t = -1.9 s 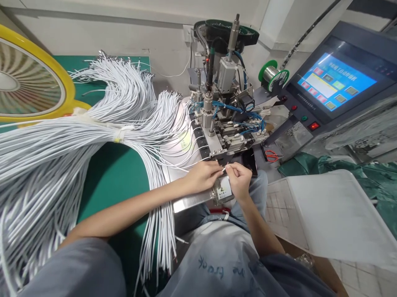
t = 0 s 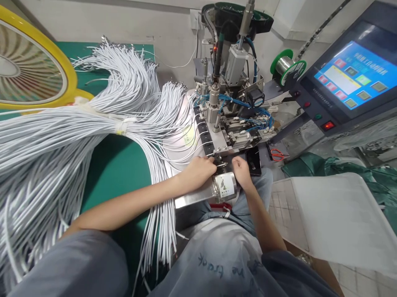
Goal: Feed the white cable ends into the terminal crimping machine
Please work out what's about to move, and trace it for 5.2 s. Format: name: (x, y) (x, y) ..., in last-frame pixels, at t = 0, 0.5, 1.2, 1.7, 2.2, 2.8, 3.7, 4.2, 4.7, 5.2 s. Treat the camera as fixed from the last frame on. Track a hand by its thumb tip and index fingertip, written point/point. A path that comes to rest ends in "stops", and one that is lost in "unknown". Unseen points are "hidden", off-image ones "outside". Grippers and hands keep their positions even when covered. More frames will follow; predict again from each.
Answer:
white cable: (177, 169) (174, 166) (182, 161) stops
white cable: hidden (169, 200) (181, 178) (179, 169) stops
left hand: (207, 167)/(206, 173) (203, 162)/(205, 164) (229, 176)/(225, 174) (225, 165)/(226, 167) (220, 164)/(225, 167) (220, 163)/(222, 164) (213, 167)/(220, 166) (213, 168)/(221, 164) (215, 167)/(222, 163) (204, 164)/(206, 168)
right hand: (232, 159)/(233, 165) (174, 220)/(177, 218) (223, 182)/(223, 185) (228, 165)/(229, 165) (231, 164)/(227, 168) (229, 164)/(230, 175) (227, 162)/(227, 164) (226, 162)/(226, 164) (225, 160)/(226, 165) (222, 184)/(221, 188)

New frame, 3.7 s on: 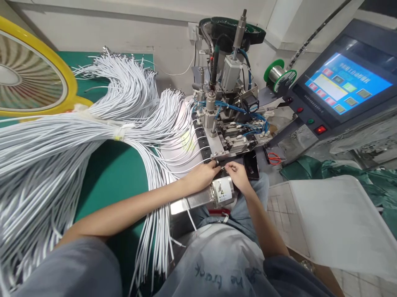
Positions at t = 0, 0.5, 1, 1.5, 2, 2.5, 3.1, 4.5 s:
white cable: (179, 174) (179, 173) (178, 173) (175, 174) (181, 165) stops
left hand: (211, 172)/(218, 170) (211, 172)/(220, 168) (213, 171)/(220, 167) (202, 168)/(204, 173) (227, 178)/(232, 177) (221, 171)/(227, 173) (220, 170)/(223, 174) (213, 172)/(219, 169)
right hand: (225, 166)/(225, 169) (224, 166)/(224, 169) (223, 165)/(224, 169) (220, 189)/(219, 192) (228, 178)/(230, 177) (227, 169)/(225, 169) (227, 167)/(224, 169) (225, 166)/(226, 168)

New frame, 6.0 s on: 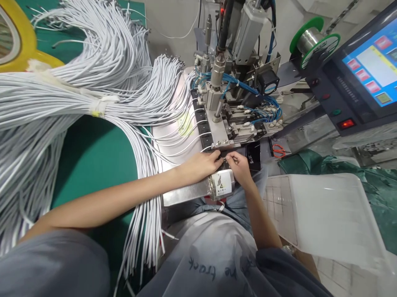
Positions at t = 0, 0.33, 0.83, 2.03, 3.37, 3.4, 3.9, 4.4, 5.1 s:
white cable: (172, 163) (173, 164) (173, 164) (175, 162) (180, 159) stops
left hand: (214, 163)/(219, 160) (214, 163)/(219, 160) (214, 164)/(219, 160) (202, 162)/(202, 165) (178, 87)/(173, 77) (177, 85)/(172, 77) (175, 75)/(171, 64) (153, 123)/(157, 126) (172, 177)/(170, 179)

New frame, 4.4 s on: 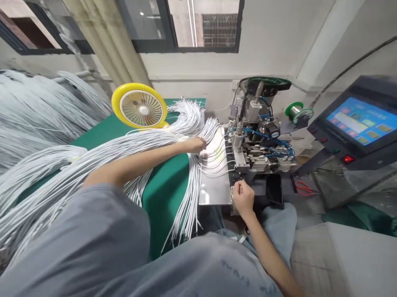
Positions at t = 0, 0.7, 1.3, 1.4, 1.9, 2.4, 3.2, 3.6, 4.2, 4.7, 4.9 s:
white cable: hidden (206, 187) (204, 171) (207, 169) (213, 166) (209, 167) (209, 168) (209, 171) stops
left hand: (203, 149)/(204, 151) (207, 181)/(206, 183) (236, 186)/(228, 187) (239, 181)/(231, 185) (244, 171)/(244, 176) (241, 173)/(241, 178) (238, 174)/(237, 176) (235, 178)/(235, 181) (235, 178)/(240, 178) stops
right hand: (237, 183)/(234, 189) (242, 185)/(240, 191) (261, 187)/(259, 192) (264, 187)/(261, 191) (246, 174)/(242, 173) (244, 173)/(241, 176) (243, 174)/(243, 182) (250, 177)/(246, 178) (245, 175)/(245, 179) stops

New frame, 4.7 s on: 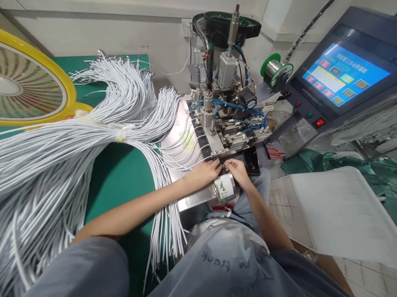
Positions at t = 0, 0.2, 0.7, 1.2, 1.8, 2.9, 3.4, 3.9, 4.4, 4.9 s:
white cable: hidden hidden hidden (178, 207) (183, 209) (179, 170) stops
left hand: (214, 170)/(219, 166) (214, 170)/(220, 166) (205, 169)/(206, 173) (203, 165)/(204, 168) (215, 171)/(211, 174) (223, 169)/(227, 172) (223, 169)/(226, 172) (224, 169)/(219, 176) stops
right hand: (225, 163)/(224, 165) (224, 162)/(225, 165) (230, 161)/(232, 167) (181, 224)/(183, 230) (191, 222)/(196, 226) (232, 168)/(228, 166) (229, 167)/(225, 168) (225, 168)/(220, 170) (227, 167)/(222, 169) (226, 169)/(220, 166)

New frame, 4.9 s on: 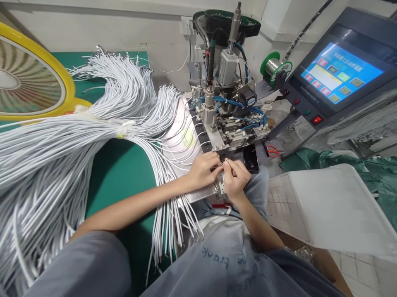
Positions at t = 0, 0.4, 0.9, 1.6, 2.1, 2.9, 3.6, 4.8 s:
white cable: (181, 166) (181, 166) (179, 166) (183, 169) (183, 169) (181, 167) (176, 162) (184, 157)
white cable: hidden hidden hidden hidden hidden hidden (189, 197) (181, 166)
left hand: (222, 164)/(219, 170) (223, 162)/(217, 170) (220, 160)/(216, 165) (216, 164)/(218, 163) (215, 166)/(222, 162) (208, 168)/(207, 171) (204, 161)/(205, 164) (216, 163)/(227, 165)
right hand: (226, 164)/(221, 161) (225, 163)/(219, 162) (225, 163)/(227, 171) (228, 159)/(226, 162) (226, 160)/(226, 163) (223, 158)/(226, 163) (199, 209)/(200, 218) (230, 164)/(228, 168)

